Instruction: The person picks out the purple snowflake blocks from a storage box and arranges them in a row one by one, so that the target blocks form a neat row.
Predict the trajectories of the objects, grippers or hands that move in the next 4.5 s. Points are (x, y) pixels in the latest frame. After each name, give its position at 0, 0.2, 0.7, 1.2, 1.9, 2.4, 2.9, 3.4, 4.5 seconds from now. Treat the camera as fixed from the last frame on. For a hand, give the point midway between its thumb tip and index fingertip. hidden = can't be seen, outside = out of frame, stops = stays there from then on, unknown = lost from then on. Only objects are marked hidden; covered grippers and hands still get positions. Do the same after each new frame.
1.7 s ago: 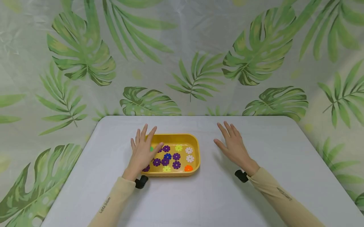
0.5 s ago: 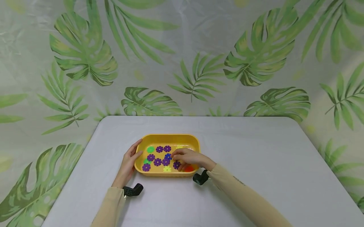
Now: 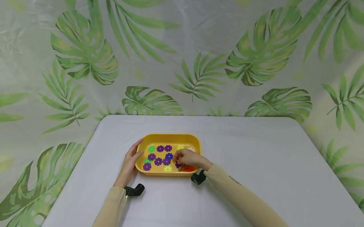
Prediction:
purple snowflake block: (177, 165) (177, 165) (183, 153) (210, 146) (209, 152) stops
purple snowflake block: (178, 156) (178, 156) (178, 156) (178, 156) (178, 156) (178, 156) (178, 157) (177, 161) (220, 150)
right hand: (178, 161) (178, 162) (186, 150) (212, 143) (211, 145) (183, 146) (178, 156) (178, 157) (222, 146)

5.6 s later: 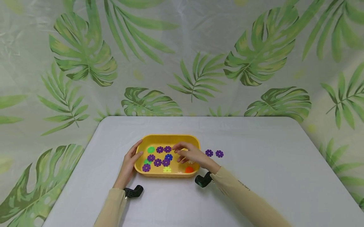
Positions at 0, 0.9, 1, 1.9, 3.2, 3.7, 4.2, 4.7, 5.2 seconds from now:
purple snowflake block: (166, 162) (168, 164) (168, 163) (223, 148) (231, 154) stops
purple snowflake block: (158, 163) (158, 163) (158, 163) (158, 163) (158, 163) (156, 163) (158, 162) (178, 150) (222, 146)
right hand: (178, 150) (169, 160) (169, 160) (225, 144) (172, 151) (158, 159) (160, 159) (181, 147) (224, 142)

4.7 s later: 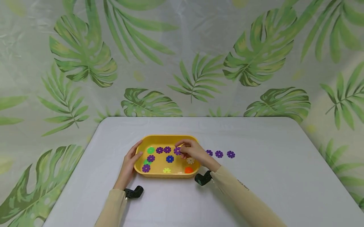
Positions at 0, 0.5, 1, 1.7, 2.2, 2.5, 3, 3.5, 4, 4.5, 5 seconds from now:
purple snowflake block: (177, 151) (222, 146) (243, 155) stops
purple snowflake block: (167, 149) (167, 149) (167, 149) (167, 149) (167, 149) (167, 149) (167, 153) (168, 153) (171, 148) (217, 140) (251, 152)
right hand: (180, 147) (223, 142) (244, 152) (207, 137) (172, 142) (168, 146) (168, 149) (169, 151) (174, 146) (219, 137) (253, 149)

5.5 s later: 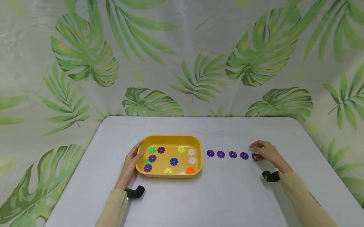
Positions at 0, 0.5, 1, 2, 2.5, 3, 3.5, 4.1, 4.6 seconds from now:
purple snowflake block: (161, 150) (161, 150) (161, 150) (162, 153) (181, 146) (225, 144) (264, 154) (267, 159) (267, 159)
right hand: (252, 148) (207, 136) (165, 145) (163, 150) (182, 141) (226, 140) (264, 150) (256, 146) (202, 139)

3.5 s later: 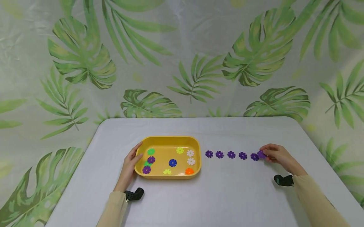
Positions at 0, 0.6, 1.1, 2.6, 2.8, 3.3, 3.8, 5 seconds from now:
purple snowflake block: (151, 160) (151, 160) (151, 160) (157, 156) (167, 151) (199, 141) (242, 143) (276, 160)
right hand: (262, 150) (254, 145) (200, 140) (159, 154) (167, 149) (198, 139) (242, 140) (261, 145)

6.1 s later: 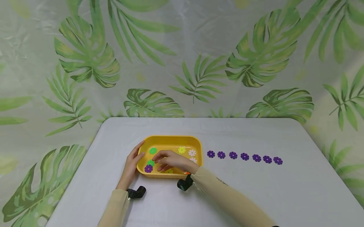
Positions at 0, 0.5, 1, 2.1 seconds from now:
purple snowflake block: (148, 168) (148, 169) (155, 166) (242, 147)
right hand: (158, 160) (150, 166) (157, 163) (243, 144)

